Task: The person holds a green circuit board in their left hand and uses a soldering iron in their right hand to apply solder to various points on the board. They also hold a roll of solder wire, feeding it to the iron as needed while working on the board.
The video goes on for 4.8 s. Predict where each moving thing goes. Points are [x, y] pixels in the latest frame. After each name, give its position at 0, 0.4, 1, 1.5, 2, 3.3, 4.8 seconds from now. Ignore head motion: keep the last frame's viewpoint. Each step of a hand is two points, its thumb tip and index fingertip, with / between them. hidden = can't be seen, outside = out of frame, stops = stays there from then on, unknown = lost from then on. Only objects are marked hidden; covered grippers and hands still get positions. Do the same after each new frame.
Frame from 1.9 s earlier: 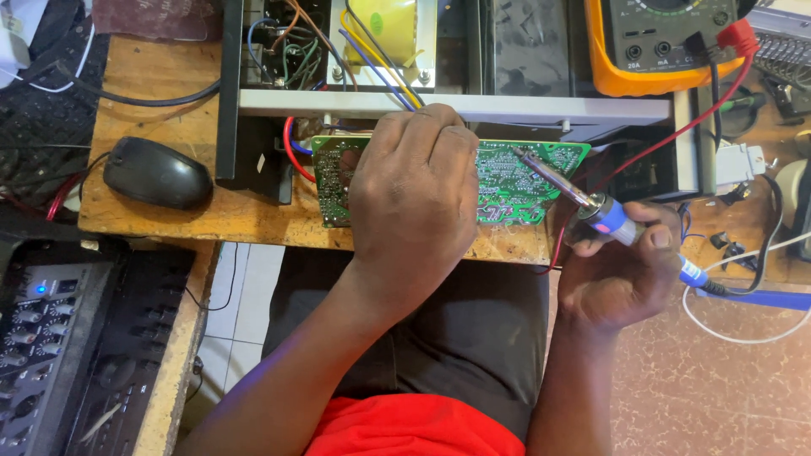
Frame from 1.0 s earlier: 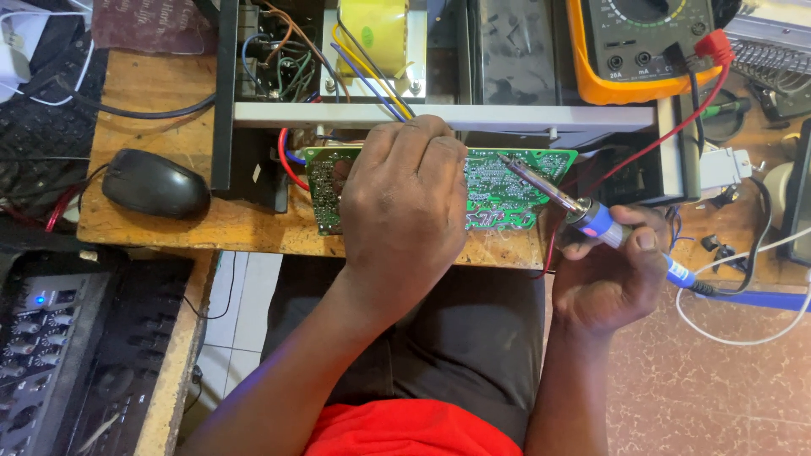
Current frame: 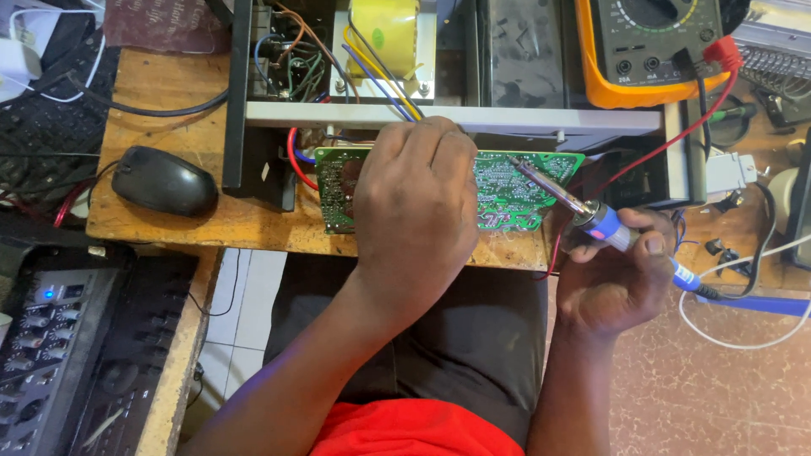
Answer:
blue soldering iron: [602, 223] [602, 221] [599, 224] [730, 275] outside [656, 287] [640, 260]
left hand: [450, 152]/[463, 167] [446, 177]/[474, 167] [449, 176]/[472, 171] [437, 183]/[463, 175] [427, 236]/[440, 237] [428, 272]/[439, 277] [429, 269]/[436, 277]
right hand: [647, 241]/[625, 223] [647, 242]/[634, 236] [648, 242]/[631, 237] [777, 292]/[753, 268] outside [674, 306]/[672, 270] [665, 261]/[659, 254]

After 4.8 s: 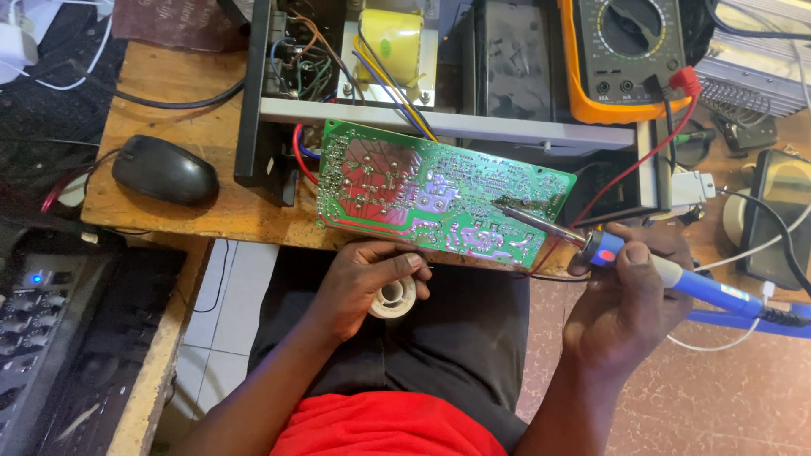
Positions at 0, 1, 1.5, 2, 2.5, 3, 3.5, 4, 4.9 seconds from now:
blue soldering iron: [610, 251] [600, 245] [598, 243] [606, 245] [598, 245] [600, 246] [601, 244] [605, 245] [680, 266]
right hand: [630, 251]/[626, 246] [619, 245]/[608, 236] [616, 243]/[606, 236] [628, 246]/[616, 239] [619, 245]/[611, 240] [625, 244]/[612, 235] [625, 242]/[608, 233] [629, 247]/[621, 252] [704, 258]/[692, 262]

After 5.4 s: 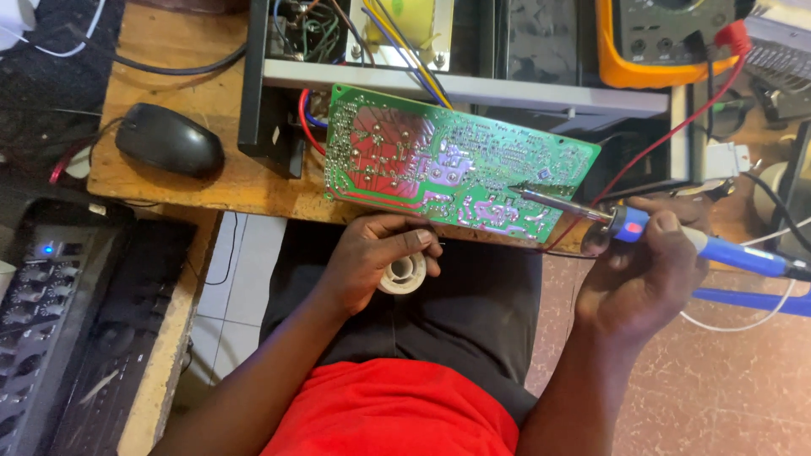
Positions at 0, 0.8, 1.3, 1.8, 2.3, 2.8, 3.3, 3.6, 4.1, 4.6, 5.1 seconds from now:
blue soldering iron: [635, 225] [632, 221] [633, 220] [631, 219] [642, 224] [636, 225] [639, 222] [639, 221] [652, 229] stops
right hand: [663, 224]/[643, 217] [659, 221]/[639, 218] [662, 221]/[644, 238] [659, 219]/[634, 212] [668, 226]/[646, 222] [667, 222]/[641, 219] [671, 220]/[644, 226] [669, 220]/[645, 218] [689, 225]/[656, 223] [684, 228]/[659, 226] [681, 226]/[653, 218]

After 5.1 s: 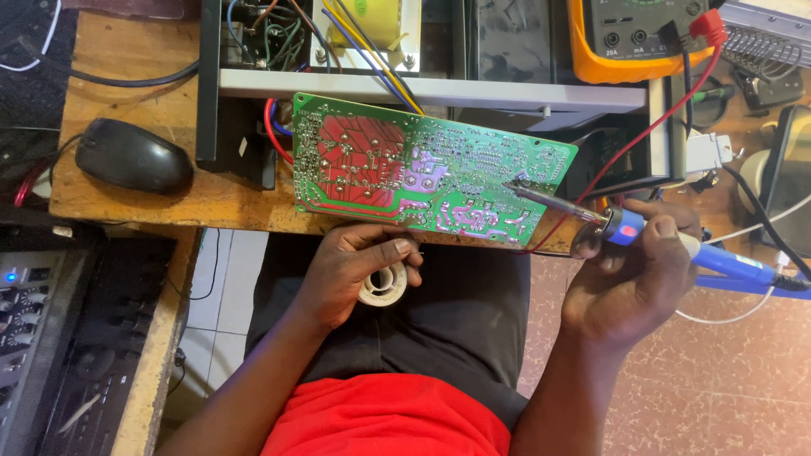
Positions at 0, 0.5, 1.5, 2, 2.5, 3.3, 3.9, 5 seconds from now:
blue soldering iron: [629, 228] [629, 228] [649, 238] outside [717, 264] [688, 245] [681, 239] [676, 236]
right hand: [660, 229]/[632, 221] [661, 227]/[634, 222] [677, 237]/[656, 234] outside/[810, 280] [747, 265]/[727, 267] [722, 243]/[700, 234] [713, 236]/[693, 235] [708, 236]/[677, 234]

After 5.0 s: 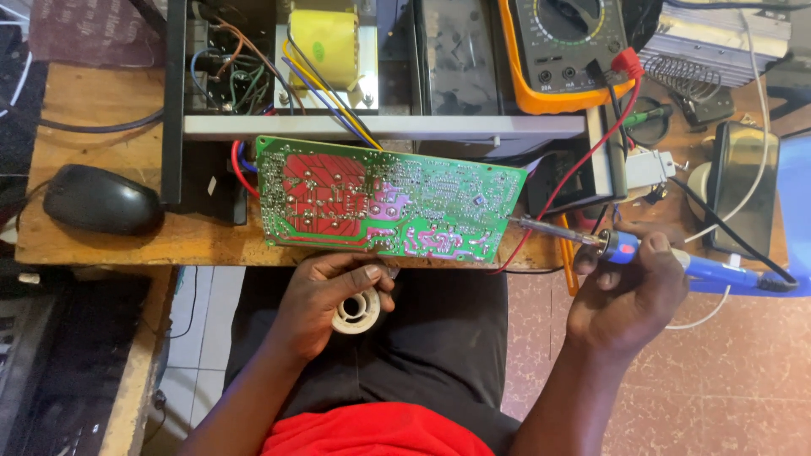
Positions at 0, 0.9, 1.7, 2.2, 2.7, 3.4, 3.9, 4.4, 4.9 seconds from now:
right hand: [651, 247]/[624, 246] [653, 246]/[626, 252] [650, 244]/[622, 239] [653, 246]/[627, 240] [662, 248]/[633, 238] [637, 242]/[612, 233] [635, 242]/[614, 234] [642, 245]/[615, 235] [642, 245]/[613, 235]

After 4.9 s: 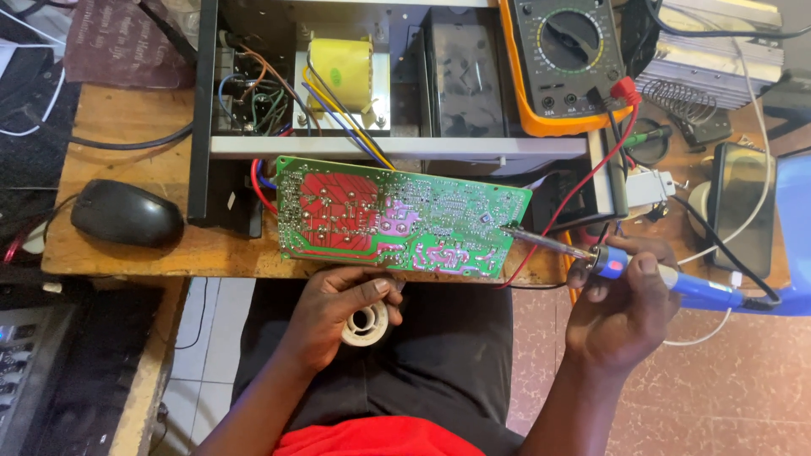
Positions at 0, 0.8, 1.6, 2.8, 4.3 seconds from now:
blue soldering iron: [613, 263] [614, 262] [612, 262] [616, 260] [564, 264]
right hand: [643, 260]/[616, 250] [645, 259]/[618, 249] [638, 258]/[616, 249] [643, 258]/[623, 250] [587, 254]/[571, 250]

